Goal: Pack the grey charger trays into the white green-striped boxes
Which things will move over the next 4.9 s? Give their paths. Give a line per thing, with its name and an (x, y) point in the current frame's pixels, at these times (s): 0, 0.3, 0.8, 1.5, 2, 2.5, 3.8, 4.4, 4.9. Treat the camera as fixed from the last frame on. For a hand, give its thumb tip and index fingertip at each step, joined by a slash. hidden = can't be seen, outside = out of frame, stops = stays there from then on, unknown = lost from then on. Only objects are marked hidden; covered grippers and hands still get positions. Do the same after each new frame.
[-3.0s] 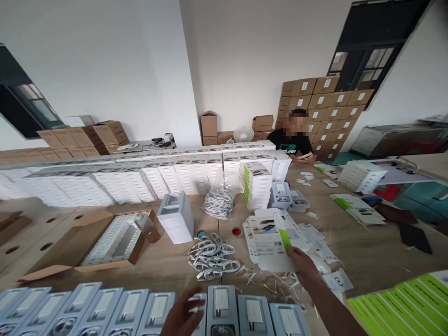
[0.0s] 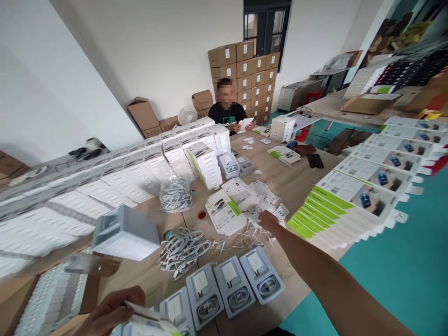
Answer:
white green-striped box: (150, 323) (126, 318) outside outside outside outside (180, 313) (177, 310) (175, 297)
small white hang tab: hidden (259, 217) (212, 267) (205, 272) (199, 276) (197, 266) (193, 241) hidden hidden
left hand: (136, 307)/(134, 311) (146, 289)/(137, 312) (203, 264)/(201, 280) (195, 287)/(192, 300) (190, 274)/(185, 290) (189, 267)/(184, 284) (176, 270)/(182, 259) (164, 281)/(173, 261) (169, 279)/(172, 265)
right hand: (257, 220)/(260, 219) (257, 214)/(258, 214) (210, 262)/(211, 261) (203, 279)/(206, 293) (234, 246)/(229, 250) (262, 225)/(260, 229) (198, 245)/(197, 242) (193, 254)/(180, 261) (186, 251)/(176, 237)

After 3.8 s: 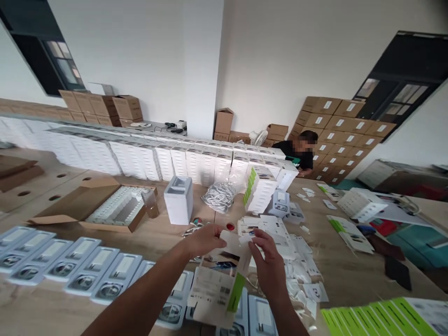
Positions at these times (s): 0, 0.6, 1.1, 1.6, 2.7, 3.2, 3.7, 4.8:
white green-striped box: (220, 280) (229, 275) (231, 265) (235, 270) (209, 273) (215, 273) (231, 266) (224, 269)
right hand: (250, 244)/(248, 242) (253, 247)/(244, 244) (250, 240)/(250, 226) (253, 241)/(253, 230) (238, 240)/(242, 231) (237, 260)/(236, 244) (243, 254)/(234, 245) (249, 245)/(246, 249)

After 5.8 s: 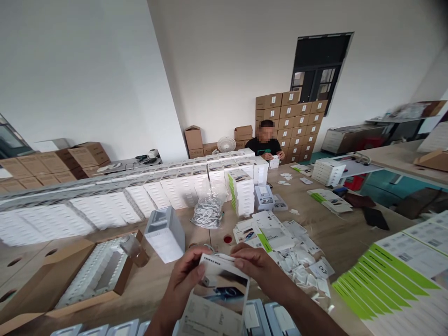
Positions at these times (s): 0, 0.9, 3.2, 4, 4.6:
white green-striped box: (217, 299) (220, 311) outside outside outside
grey charger tray: (282, 320) (282, 320) outside (300, 319) (270, 278)
left hand: (203, 265)/(209, 254) (204, 299)/(214, 286) outside outside (261, 330)/(257, 306)
right hand: (235, 262)/(227, 267) (224, 278)/(230, 280) (302, 330)/(285, 296) (313, 322)/(295, 280) (285, 286)/(273, 252)

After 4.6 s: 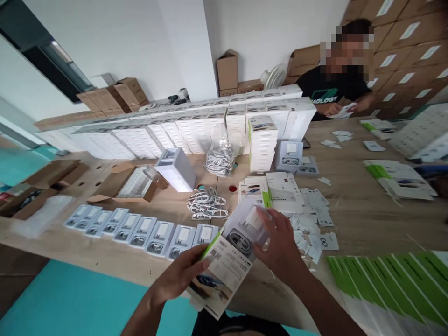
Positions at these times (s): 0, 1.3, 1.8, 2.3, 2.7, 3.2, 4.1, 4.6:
white green-striped box: (219, 275) (185, 225) (182, 232) (178, 242) (159, 260) (168, 261) (163, 260) (161, 261)
right hand: (256, 240)/(256, 210) (200, 220)/(201, 224) unknown

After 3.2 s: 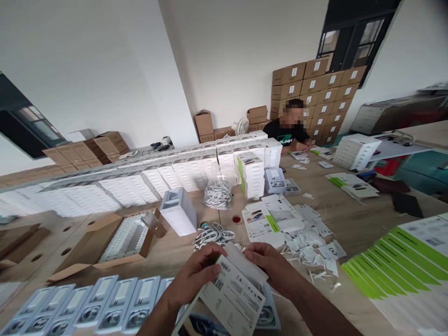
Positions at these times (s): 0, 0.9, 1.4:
left hand: (220, 267)/(226, 258) (217, 258)/(223, 249) (214, 257)/(220, 249)
right hand: (245, 251)/(243, 259) (250, 262)/(235, 257) (249, 269)/(232, 260)

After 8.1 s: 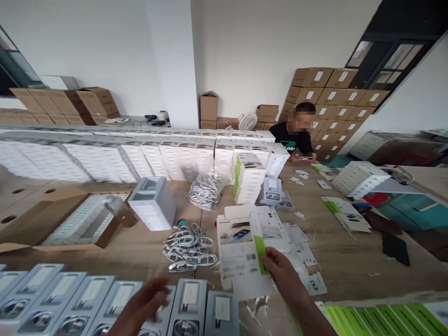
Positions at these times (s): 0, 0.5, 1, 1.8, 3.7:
white green-striped box: (242, 252) (220, 334) outside (241, 328) hidden
left hand: (170, 283)/(172, 277) (229, 290)/(229, 272) outside/(247, 334) (239, 318)/(233, 322) unknown
right hand: (261, 254)/(259, 254) (269, 291)/(268, 256) (263, 318)/(257, 304) outside/(248, 326) (307, 267)/(308, 262)

